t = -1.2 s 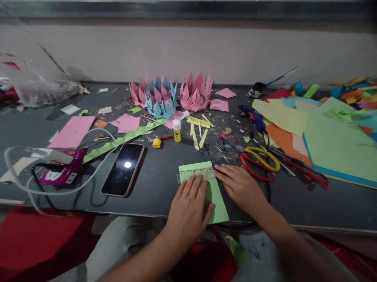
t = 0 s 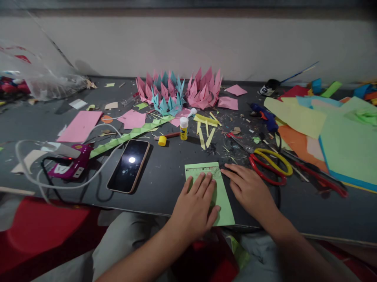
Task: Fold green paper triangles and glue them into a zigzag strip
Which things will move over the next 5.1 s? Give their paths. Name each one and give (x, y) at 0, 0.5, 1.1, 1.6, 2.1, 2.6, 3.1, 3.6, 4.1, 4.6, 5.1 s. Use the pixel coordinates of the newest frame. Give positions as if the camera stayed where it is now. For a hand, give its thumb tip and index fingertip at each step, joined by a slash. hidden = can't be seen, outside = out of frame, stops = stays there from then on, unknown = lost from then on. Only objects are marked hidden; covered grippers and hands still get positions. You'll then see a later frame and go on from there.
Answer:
red marker pen: (173, 136) (173, 136) (173, 136) (173, 136) (170, 145) (165, 161) (237, 140) (245, 140) (231, 150) stops
yellow glue stick cap: (163, 141) (163, 141) (163, 141) (163, 141) (160, 142) (154, 143) stops
left hand: (220, 207)/(216, 181) (218, 186)/(218, 174) (219, 188)/(219, 173) (221, 190)/(218, 174) (222, 190)/(226, 171) (217, 190)/(222, 175) (221, 191)/(219, 174) (222, 192)/(219, 177) (226, 194)/(221, 178) stops
right hand: (233, 179)/(221, 171) (231, 177)/(219, 171) (310, 175)/(307, 174) (227, 156)/(222, 156) (162, 136)/(161, 138) (161, 158)/(156, 152) (239, 148)/(232, 137) (228, 141)/(229, 143) (218, 145)/(219, 149) stops

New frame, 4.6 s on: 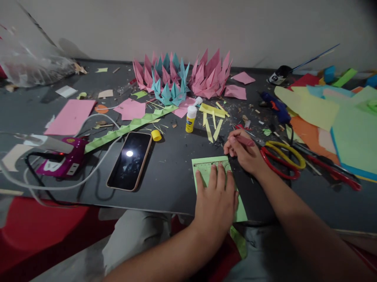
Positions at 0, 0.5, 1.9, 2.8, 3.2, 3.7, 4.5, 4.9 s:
red marker pen: (242, 140) (244, 140) (216, 151) (234, 147) (237, 146) (240, 145) (259, 162) (258, 164)
right hand: (230, 137)/(229, 141) (231, 137)/(230, 141) (205, 156)/(204, 156) (222, 152)/(223, 154) (226, 150)/(227, 154) (229, 148)/(229, 151) (243, 170)/(240, 159) (243, 170)/(239, 160)

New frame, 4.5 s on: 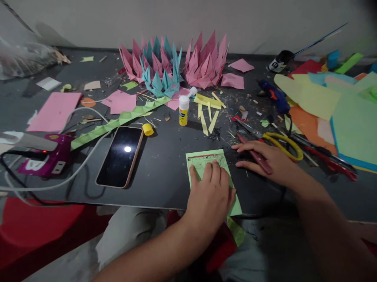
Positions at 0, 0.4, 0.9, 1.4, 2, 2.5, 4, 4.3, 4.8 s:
small green paper sheet: (212, 183) (212, 183) (212, 183) (212, 183) (212, 183) (212, 183) (218, 188) (224, 181) (228, 184)
clear plastic ruler: (215, 162) (215, 162) (215, 161) (216, 162) (215, 162) (219, 160) (230, 150) (226, 172) (231, 177)
red marker pen: (255, 155) (254, 157) (244, 145) (244, 144) (251, 144) (258, 155) (288, 164) (277, 174) (272, 176)
left hand: (232, 186)/(224, 169) (230, 187)/(223, 171) (230, 186)/(224, 166) (229, 186)/(223, 166) (228, 186)/(223, 168) (222, 187)/(223, 176) (227, 209)/(231, 192) (242, 204)/(238, 184) (233, 197)/(234, 182)
right hand: (238, 164)/(235, 152) (238, 164)/(234, 154) (231, 138)/(226, 150) (230, 137)/(225, 150) (237, 147)/(229, 140) (238, 155)/(236, 148) (259, 169)/(271, 163) (254, 183)/(264, 177) (253, 187)/(256, 179)

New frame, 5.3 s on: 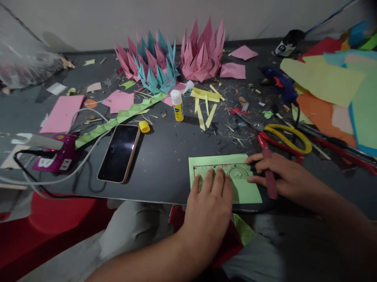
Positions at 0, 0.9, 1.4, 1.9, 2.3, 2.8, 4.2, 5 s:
clear plastic ruler: (227, 172) (227, 172) (227, 171) (228, 171) (226, 172) (226, 173) (228, 171) (241, 144)
red marker pen: (268, 170) (268, 169) (271, 171) (279, 164) (224, 151) (216, 155) (268, 163) (291, 155)
left hand: (226, 192)/(228, 176) (226, 192)/(228, 175) (225, 192)/(228, 175) (227, 193)/(228, 176) (228, 192)/(227, 175) (229, 193)/(228, 176) (227, 193)/(228, 176) (216, 192)/(203, 167)
right hand: (250, 180)/(258, 176) (250, 178)/(255, 176) (252, 179)/(260, 177) (257, 171)/(257, 163) (203, 151)/(203, 157) (200, 158)/(204, 163) (247, 168)/(242, 156) (265, 163)/(268, 152)

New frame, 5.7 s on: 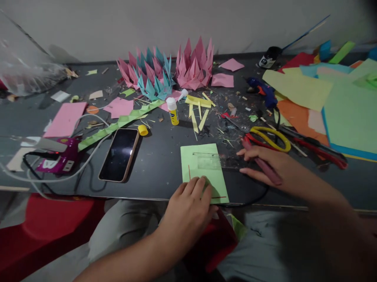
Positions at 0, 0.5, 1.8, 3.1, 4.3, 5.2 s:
clear plastic ruler: (224, 161) (218, 169) (217, 171) (218, 170) (221, 170) (220, 163)
red marker pen: (263, 164) (254, 171) (213, 154) (237, 150) (254, 166) (259, 167)
left hand: (214, 204)/(212, 189) (216, 196)/(213, 177) (217, 194)/(213, 175) (217, 194)/(213, 177) (188, 166)/(194, 158) (215, 180)/(216, 167)
right hand: (244, 171)/(241, 159) (239, 177)/(235, 170) (201, 158)/(196, 160) (224, 154)/(224, 160) (242, 176)/(238, 165) (242, 173)/(239, 162)

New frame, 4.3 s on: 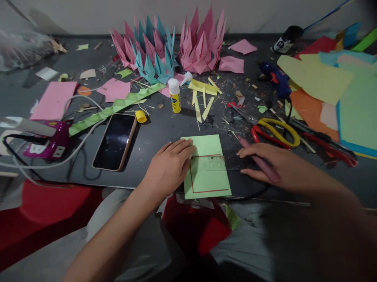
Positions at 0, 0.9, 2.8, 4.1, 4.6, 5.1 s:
clear plastic ruler: (223, 163) (222, 155) stops
red marker pen: (259, 160) (263, 161) (265, 161) (266, 159) (265, 158) (258, 146)
left hand: (189, 157)/(195, 149) (216, 173)/(218, 159) unknown
right hand: (245, 170)/(241, 158) (244, 166)/(242, 154) (251, 163)/(245, 155) (250, 164)/(247, 155) (251, 164)/(247, 155) (238, 144)/(226, 139)

